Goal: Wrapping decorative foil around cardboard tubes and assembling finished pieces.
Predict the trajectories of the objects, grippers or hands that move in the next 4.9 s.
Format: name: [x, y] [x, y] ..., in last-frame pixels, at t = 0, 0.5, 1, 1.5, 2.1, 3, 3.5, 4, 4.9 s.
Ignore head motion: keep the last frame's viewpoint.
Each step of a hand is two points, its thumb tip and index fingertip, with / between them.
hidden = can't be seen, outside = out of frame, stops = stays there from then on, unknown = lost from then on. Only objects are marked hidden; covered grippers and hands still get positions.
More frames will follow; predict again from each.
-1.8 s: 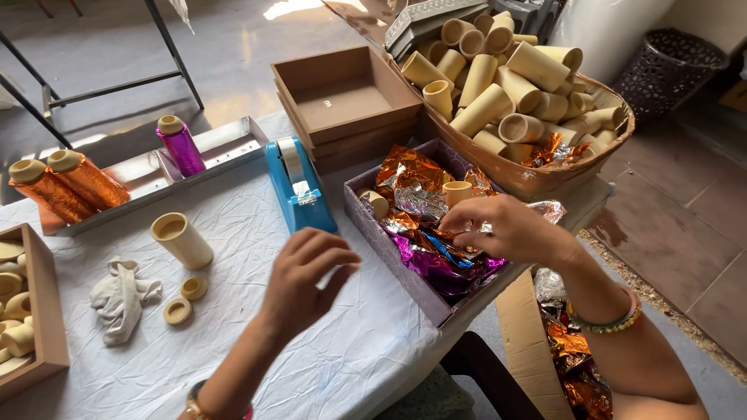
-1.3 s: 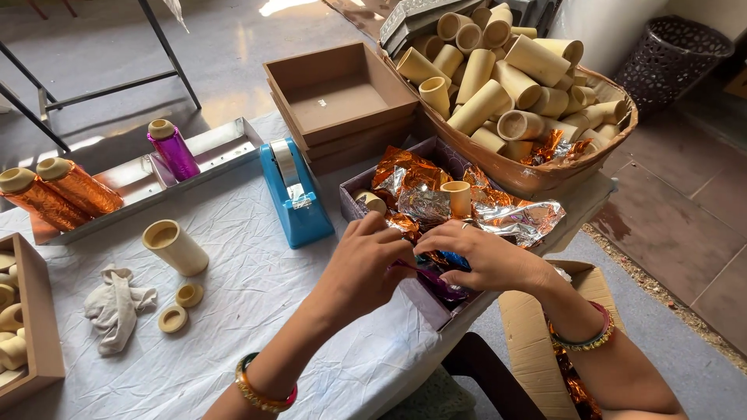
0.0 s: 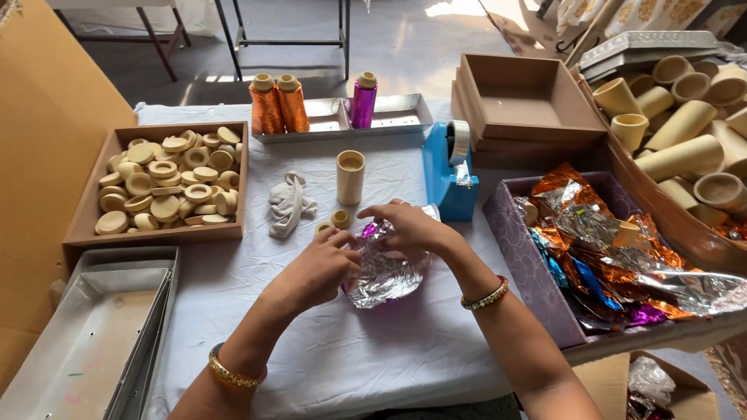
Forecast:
cream cardboard tube: [350, 177] [350, 177] [350, 177] [350, 177] [350, 177] [355, 172] [388, 212] [406, 180] [396, 166]
crumpled purple and silver foil sheet: [386, 266] [372, 258] [385, 262] [376, 266] [390, 265] [388, 265] [377, 257] [374, 248] [618, 236]
left hand: [345, 279]/[351, 286] [316, 238]/[329, 205] [331, 228]/[339, 204] [334, 222]/[338, 216] [377, 258]/[371, 252] [386, 297]/[384, 252] [355, 250]/[346, 229] [373, 291]/[374, 269] [500, 280]/[509, 268]
right hand: [381, 251]/[362, 219] [377, 232]/[374, 215] [367, 221]/[367, 218] [367, 224]/[369, 218] [381, 227]/[383, 221] [346, 177]/[351, 144] [396, 211]/[405, 190] [392, 189]/[410, 159] [615, 260]/[618, 249]

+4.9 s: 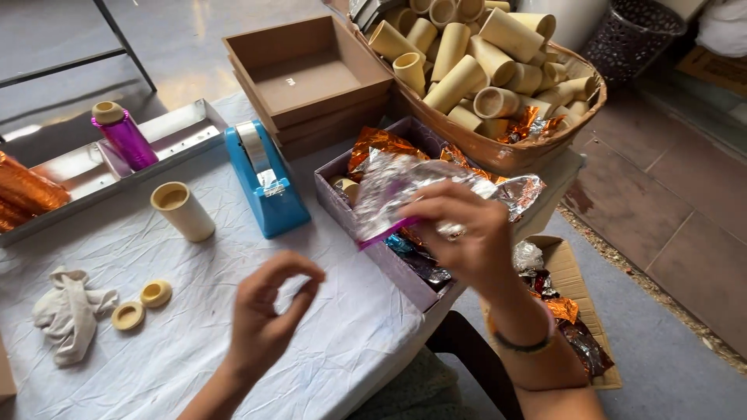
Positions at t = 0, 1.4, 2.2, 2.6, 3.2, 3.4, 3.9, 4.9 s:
crumpled purple and silver foil sheet: [403, 196] [469, 200] [407, 200] [412, 225] [427, 240] [443, 235] [443, 204] [450, 250]
long purple and silver foil sheet: hidden [322, 200] [248, 298] [266, 310] [274, 313] [280, 302] [285, 310] [291, 312]
left hand: [320, 289]/[320, 275] [192, 164]/[213, 163] [156, 252]/[169, 252] [171, 263]/[179, 264] [185, 265]/[192, 267] [187, 264]/[189, 267] [199, 268]/[195, 259] [204, 269]/[203, 260]
right hand: [405, 223]/[398, 215] [481, 226]/[465, 215] [398, 248]/[402, 238] [432, 244]/[423, 240] [440, 258]/[432, 246] [452, 256]/[450, 249] [445, 243]/[453, 231] [470, 246]/[450, 233]

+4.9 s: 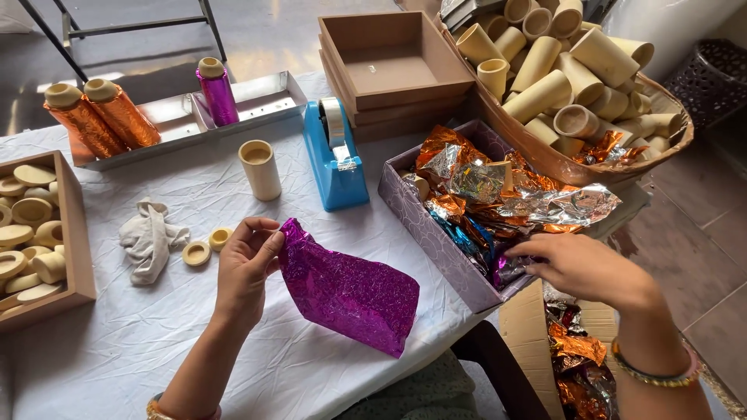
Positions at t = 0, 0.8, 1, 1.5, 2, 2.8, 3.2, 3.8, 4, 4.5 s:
cream cardboard tube: [260, 170] [260, 170] [260, 170] [260, 170] [260, 170] [260, 170] [260, 170] [260, 170] [260, 170] [269, 196]
long purple and silver foil sheet: [349, 292] [308, 243] [280, 257] [271, 247] [267, 248] [240, 258] [243, 268] [260, 268] [266, 268] [271, 276]
left hand: [279, 234]/[279, 227] [259, 248]/[260, 218] [248, 264]/[249, 220] [244, 245]/[253, 204] [211, 215]/[220, 212] [289, 319]/[297, 315] [286, 302]/[273, 274] [263, 346]/[277, 250] [261, 346]/[288, 258] [255, 340]/[281, 248]
right hand: [532, 266]/[513, 249] [280, 233]/[282, 217] [274, 226]/[284, 219] [276, 221]/[282, 212] [270, 214]/[275, 210] [291, 226]/[273, 225] [321, 335]/[263, 285] [353, 301]/[323, 265] [274, 203]/[289, 129] [269, 222]/[273, 178]

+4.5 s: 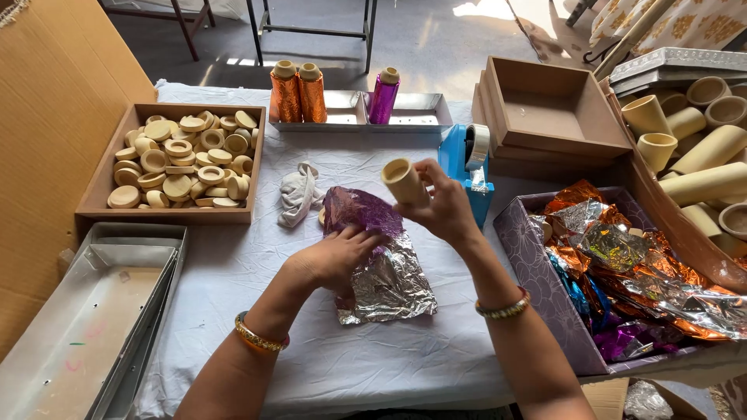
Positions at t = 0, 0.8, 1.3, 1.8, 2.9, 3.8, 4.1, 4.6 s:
cream cardboard tube: [405, 186] [390, 278] [402, 285] [408, 280] [400, 246] [399, 241] [396, 240] [391, 245]
long purple and silver foil sheet: [376, 255] [366, 235] [366, 234] [367, 231] [377, 216] stops
left hand: [345, 304]/[390, 235] [375, 255]/[384, 239] [395, 336]/[401, 274] [381, 300]/[399, 262] [380, 253]/[393, 234] [374, 248]/[390, 233] [376, 244]/[387, 232] [371, 234]/[372, 232]
right hand: [393, 208]/[409, 172] [402, 308]/[381, 260] [428, 325]/[389, 266] [394, 223]/[383, 184] [406, 210]/[401, 192] [404, 224]/[391, 211] [403, 221]/[392, 214] [395, 265]/[393, 242]

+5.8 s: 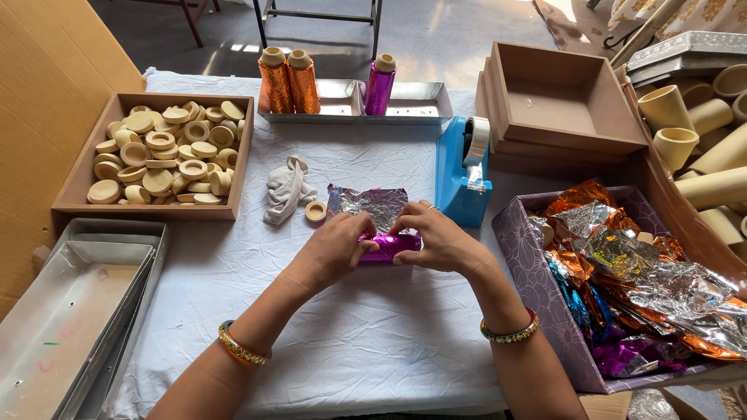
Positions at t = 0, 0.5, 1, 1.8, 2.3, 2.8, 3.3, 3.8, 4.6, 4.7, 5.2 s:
long purple and silver foil sheet: [375, 226] [375, 233] [380, 236] [369, 239] [369, 240] [368, 243] [367, 244] [366, 246] [365, 244] [365, 244] [365, 236]
left hand: [378, 247]/[369, 232] [381, 262]/[367, 236] [378, 241]/[368, 224] [378, 201]/[373, 205] [378, 209]/[376, 210] [377, 209]/[375, 209] [376, 213]/[372, 212] [373, 222]/[370, 217] [369, 217]/[365, 212] [367, 218]/[364, 211] [317, 161]/[312, 160]
right hand: [392, 264]/[393, 234] [393, 250]/[394, 236] [389, 262]/[396, 238] [389, 262]/[394, 238] [389, 263]/[394, 236] [391, 268]/[381, 216] stops

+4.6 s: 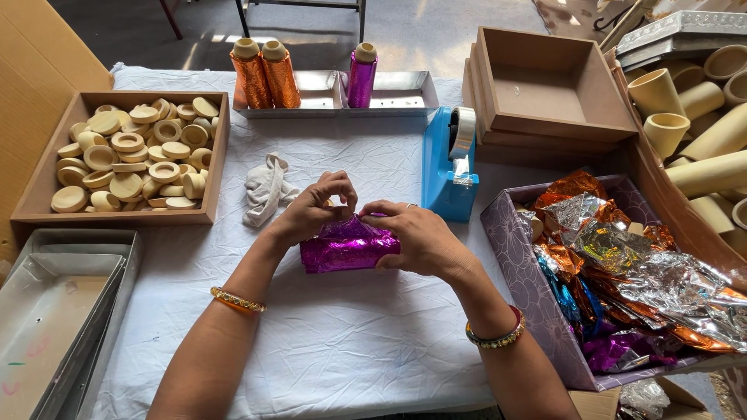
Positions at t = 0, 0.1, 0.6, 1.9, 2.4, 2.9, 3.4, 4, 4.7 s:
long purple and silver foil sheet: [349, 246] [349, 246] [348, 238] [366, 242] [364, 232] [355, 230] [360, 239] [364, 241] [366, 246]
small purple-flecked tape scrap: hidden hidden [290, 160] [381, 169] [370, 165] [389, 196] [383, 195] [376, 194] [384, 185]
left hand: [353, 218]/[348, 213] [350, 219]/[346, 212] [294, 161]/[289, 161] [355, 227]/[382, 169] [358, 225]/[368, 168] [366, 265]/[392, 199] [364, 267]/[378, 207] [368, 268]/[378, 195] [367, 263]/[390, 188]
right hand: [378, 275]/[359, 223] [379, 274]/[359, 223] [377, 273]/[359, 219] [375, 263]/[365, 205] [370, 258]/[373, 201] [381, 212]/[381, 184] [385, 217]/[385, 216] [385, 222]/[379, 221] [388, 235]/[379, 233]

